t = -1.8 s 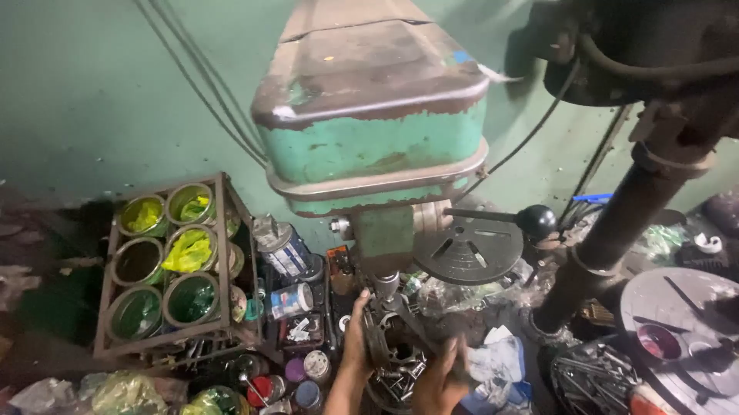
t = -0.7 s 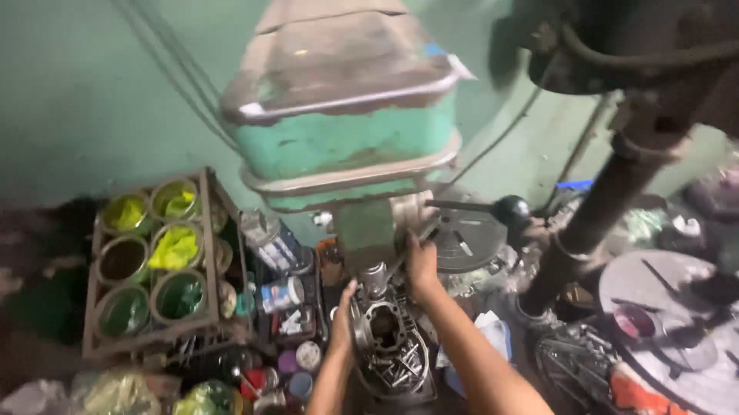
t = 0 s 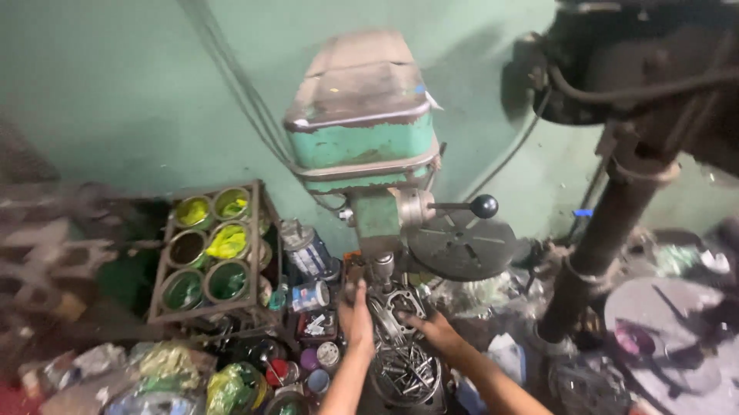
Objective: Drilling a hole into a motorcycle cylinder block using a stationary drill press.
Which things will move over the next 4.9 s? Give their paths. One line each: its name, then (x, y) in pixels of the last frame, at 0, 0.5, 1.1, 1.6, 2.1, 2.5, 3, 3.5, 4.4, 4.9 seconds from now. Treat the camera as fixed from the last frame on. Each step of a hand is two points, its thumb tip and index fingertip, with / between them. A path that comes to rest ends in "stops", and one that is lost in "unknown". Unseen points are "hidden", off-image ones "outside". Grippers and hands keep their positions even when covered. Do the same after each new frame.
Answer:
left hand: (362, 283)/(352, 288) (327, 173)/(332, 167) (383, 267)/(376, 270) (383, 266)/(376, 277) (381, 269)/(378, 270) (380, 270)/(379, 281) (383, 270)/(381, 277) (383, 266)/(380, 279) (382, 268)/(382, 279) (378, 272)/(378, 280)
right hand: (400, 315)/(402, 301) (401, 318)/(433, 312) (399, 313)/(429, 303) (397, 312)/(422, 295) (397, 312)/(431, 305) stops

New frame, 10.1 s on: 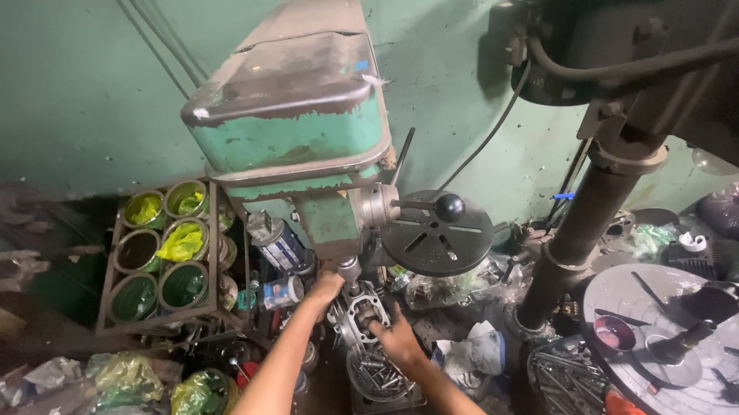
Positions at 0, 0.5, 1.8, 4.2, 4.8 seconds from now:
aluminum motorcycle cylinder block: (360, 316) (359, 316) (358, 317) (367, 319) (375, 306)
left hand: (350, 270)/(352, 272) (348, 266)/(355, 268) (345, 268)/(350, 273) (609, 350)/(610, 338) (394, 301)/(379, 285)

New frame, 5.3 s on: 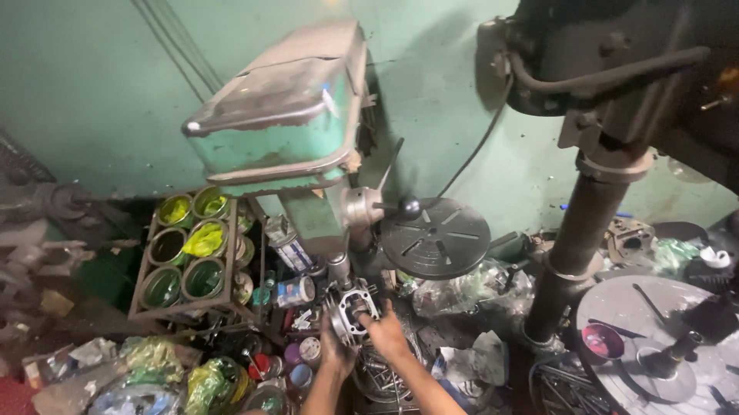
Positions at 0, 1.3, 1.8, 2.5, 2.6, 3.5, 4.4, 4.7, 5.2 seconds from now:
left hand: (326, 310)/(339, 304) (336, 278)/(342, 290) (340, 278)/(340, 282) (339, 278)/(339, 283) (338, 277)/(345, 287) (338, 277)/(339, 283) (343, 278)/(346, 282) (346, 274)/(342, 282) (351, 270)/(349, 278)

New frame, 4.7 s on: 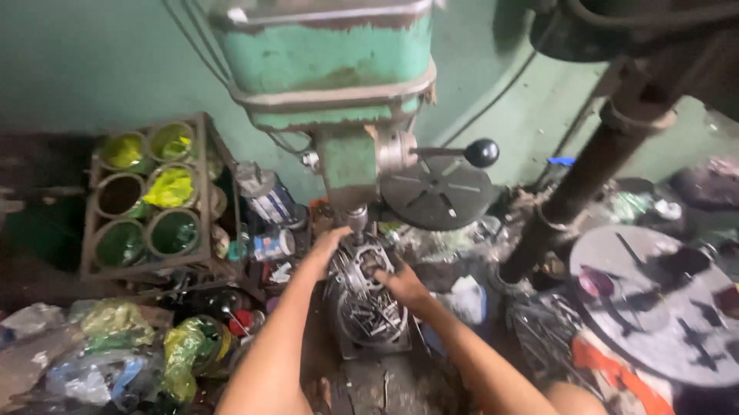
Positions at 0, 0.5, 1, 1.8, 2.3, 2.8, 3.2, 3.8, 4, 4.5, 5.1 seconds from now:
left hand: (354, 226)/(342, 235) (357, 222)/(349, 230) (351, 226)/(336, 236) (350, 228)/(341, 236) (351, 228)/(345, 235) (348, 230)/(349, 237) (351, 229)/(346, 235) (350, 230)/(357, 239) (350, 228)/(349, 235) (348, 229)/(344, 235) (347, 231)/(349, 239)
right hand: (371, 269)/(386, 252) (371, 275)/(390, 255) (365, 258)/(374, 250) (377, 250)/(370, 259) (376, 256)/(372, 261) (376, 256)/(366, 267) (376, 258)/(368, 272) (376, 256)/(369, 264) (375, 258)/(375, 255) (375, 257)/(374, 266) (377, 257)/(373, 262)

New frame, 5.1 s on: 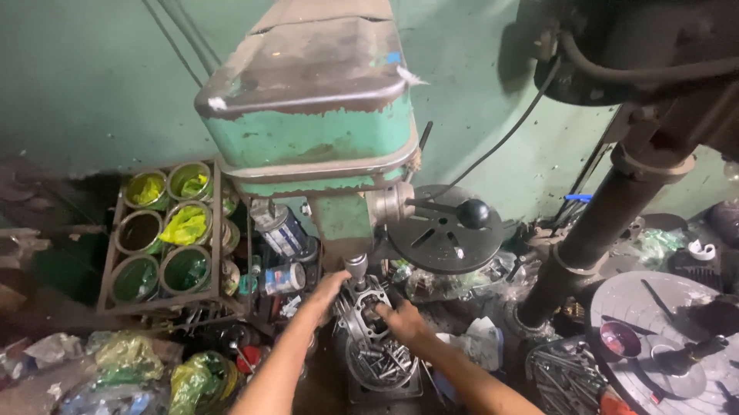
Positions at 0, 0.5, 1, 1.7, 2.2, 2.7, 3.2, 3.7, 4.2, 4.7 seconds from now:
right hand: (377, 302)/(374, 305) (377, 305)/(380, 309) (375, 307)/(378, 309) (377, 305)/(383, 302) (377, 307)/(389, 289) (378, 307)/(372, 313) (376, 304)/(386, 306) (376, 304)/(385, 303) (376, 301)/(395, 297) (374, 304)/(388, 295)

